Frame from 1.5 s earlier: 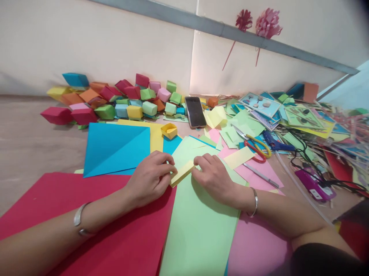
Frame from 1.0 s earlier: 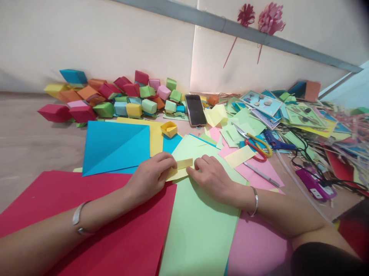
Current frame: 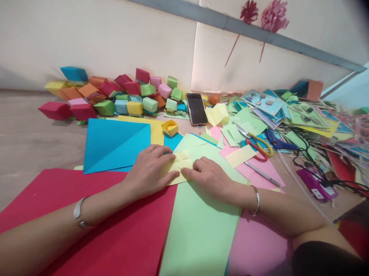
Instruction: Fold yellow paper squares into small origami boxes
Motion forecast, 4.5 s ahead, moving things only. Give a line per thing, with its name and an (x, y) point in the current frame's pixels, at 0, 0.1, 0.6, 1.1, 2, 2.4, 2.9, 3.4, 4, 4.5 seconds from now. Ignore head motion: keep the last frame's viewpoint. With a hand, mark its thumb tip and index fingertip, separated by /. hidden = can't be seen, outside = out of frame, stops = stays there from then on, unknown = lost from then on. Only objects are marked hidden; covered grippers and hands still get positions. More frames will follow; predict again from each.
pale yellow origami paper: (179, 166) (182, 168) (186, 171) (185, 170) (185, 165) (185, 165) (184, 164) (185, 166) (185, 165) (191, 165)
left hand: (179, 168)/(176, 160) (180, 174)/(178, 161) (181, 177)/(182, 162) (165, 162)/(173, 164) (177, 175)/(175, 179) (173, 163)/(173, 168) (173, 167)/(176, 174) (160, 176)/(163, 183) (154, 170)/(154, 183) (177, 179)/(183, 174)
right hand: (194, 172)/(187, 171) (192, 172)/(183, 167) (198, 168)/(202, 171) (210, 168)/(209, 173) (201, 173)/(200, 180) (195, 170)/(201, 174) (189, 174)/(186, 176) (214, 188)/(217, 196) (218, 188)/(220, 199) (207, 198)/(206, 203)

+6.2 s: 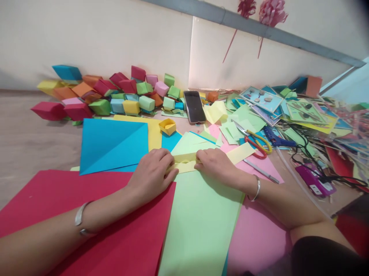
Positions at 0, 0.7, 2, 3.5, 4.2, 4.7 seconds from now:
pale yellow origami paper: (184, 163) (188, 166) (185, 164) (185, 168) (187, 147) (174, 180)
left hand: (177, 165)/(172, 167) (161, 178)/(168, 181) (174, 170)/(177, 165) (175, 173)/(177, 179) (181, 176)/(178, 176) (174, 186)/(180, 158)
right hand: (197, 163)/(202, 161) (211, 179)/(212, 186) (199, 166)/(198, 170) (186, 169)/(194, 170) (194, 158)/(198, 162) (183, 184)/(177, 178)

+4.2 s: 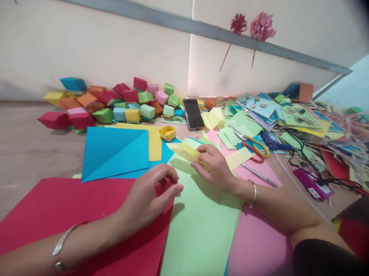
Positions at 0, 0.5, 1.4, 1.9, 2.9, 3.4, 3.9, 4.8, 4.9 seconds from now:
pale yellow origami paper: (186, 153) (174, 185) (175, 198) (178, 205) (183, 188) (181, 195) (189, 193) (195, 205) (191, 212)
left hand: (181, 181)/(177, 182) (174, 191)/(180, 164) (183, 176)/(179, 180) (177, 183)/(183, 185) (179, 172)/(183, 174) (184, 179)/(178, 177) (182, 178)/(181, 181) (182, 184)/(182, 193) (184, 190)/(182, 194)
right hand: (193, 163)/(197, 167) (183, 190)/(177, 183) (185, 185)/(184, 190) (184, 187)/(187, 187) (186, 176)/(190, 176) (182, 183)/(185, 183) (187, 177)/(182, 178) (185, 189)/(189, 185) (184, 191)/(192, 186)

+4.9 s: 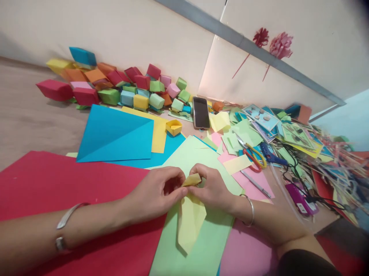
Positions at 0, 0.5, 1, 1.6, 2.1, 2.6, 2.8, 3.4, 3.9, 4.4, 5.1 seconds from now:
pale yellow origami paper: (191, 210) (180, 216) (183, 213) (183, 213) (180, 214) (182, 214) (181, 210) (181, 211) (180, 221) (179, 213) (191, 166)
left hand: (186, 187)/(182, 191) (176, 187)/(176, 188) (179, 180)/(179, 189) (179, 187)/(176, 192) (180, 185)/(180, 193) (180, 186)/(178, 198) (178, 185)/(189, 178) (188, 171)/(199, 182) (193, 184)/(202, 199) (189, 175)/(204, 199) (195, 191)/(187, 158)
right hand: (185, 188)/(194, 185) (190, 189)/(193, 188) (197, 189)/(193, 193) (191, 186)/(191, 198) (189, 185)/(194, 195) (194, 184)/(194, 197) (191, 183)/(194, 195) (191, 180)/(189, 187) (190, 186)/(197, 198) (193, 183)/(191, 189) (195, 171)/(197, 167)

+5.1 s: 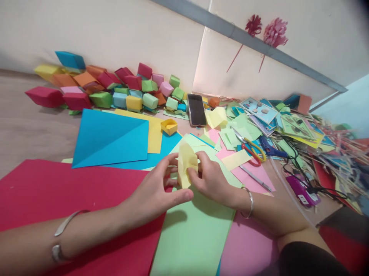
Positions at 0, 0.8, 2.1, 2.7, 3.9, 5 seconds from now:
pale yellow origami paper: (187, 164) (174, 170) (180, 181) (185, 166) (190, 174) (192, 187)
left hand: (191, 190)/(183, 156) (181, 163)/(178, 166) (178, 170)/(188, 172) (186, 174)/(176, 165) (187, 171)/(183, 168) (191, 187)/(190, 180)
right hand: (192, 170)/(194, 165) (185, 173)/(185, 178) (184, 175)/(183, 175) (194, 164)/(196, 168) (193, 169)/(188, 171) (192, 180)/(187, 182)

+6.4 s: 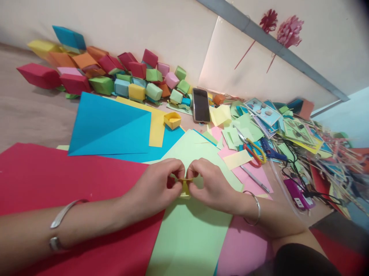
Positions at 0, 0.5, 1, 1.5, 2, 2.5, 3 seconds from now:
pale yellow origami paper: (185, 187) (188, 184) (184, 184) (183, 179) (185, 176) (190, 181) (190, 180)
left hand: (177, 182)/(178, 185) (185, 186)/(187, 179) (189, 180)/(185, 177) (183, 176)/(188, 163) (191, 180)/(191, 172) (194, 169)/(200, 184) (194, 169)/(197, 183)
right hand: (194, 182)/(193, 183) (201, 179)/(197, 182) (192, 178)/(191, 186) (192, 174)/(192, 181) (194, 172)/(193, 179) (197, 169)/(186, 171) (197, 168)/(195, 174)

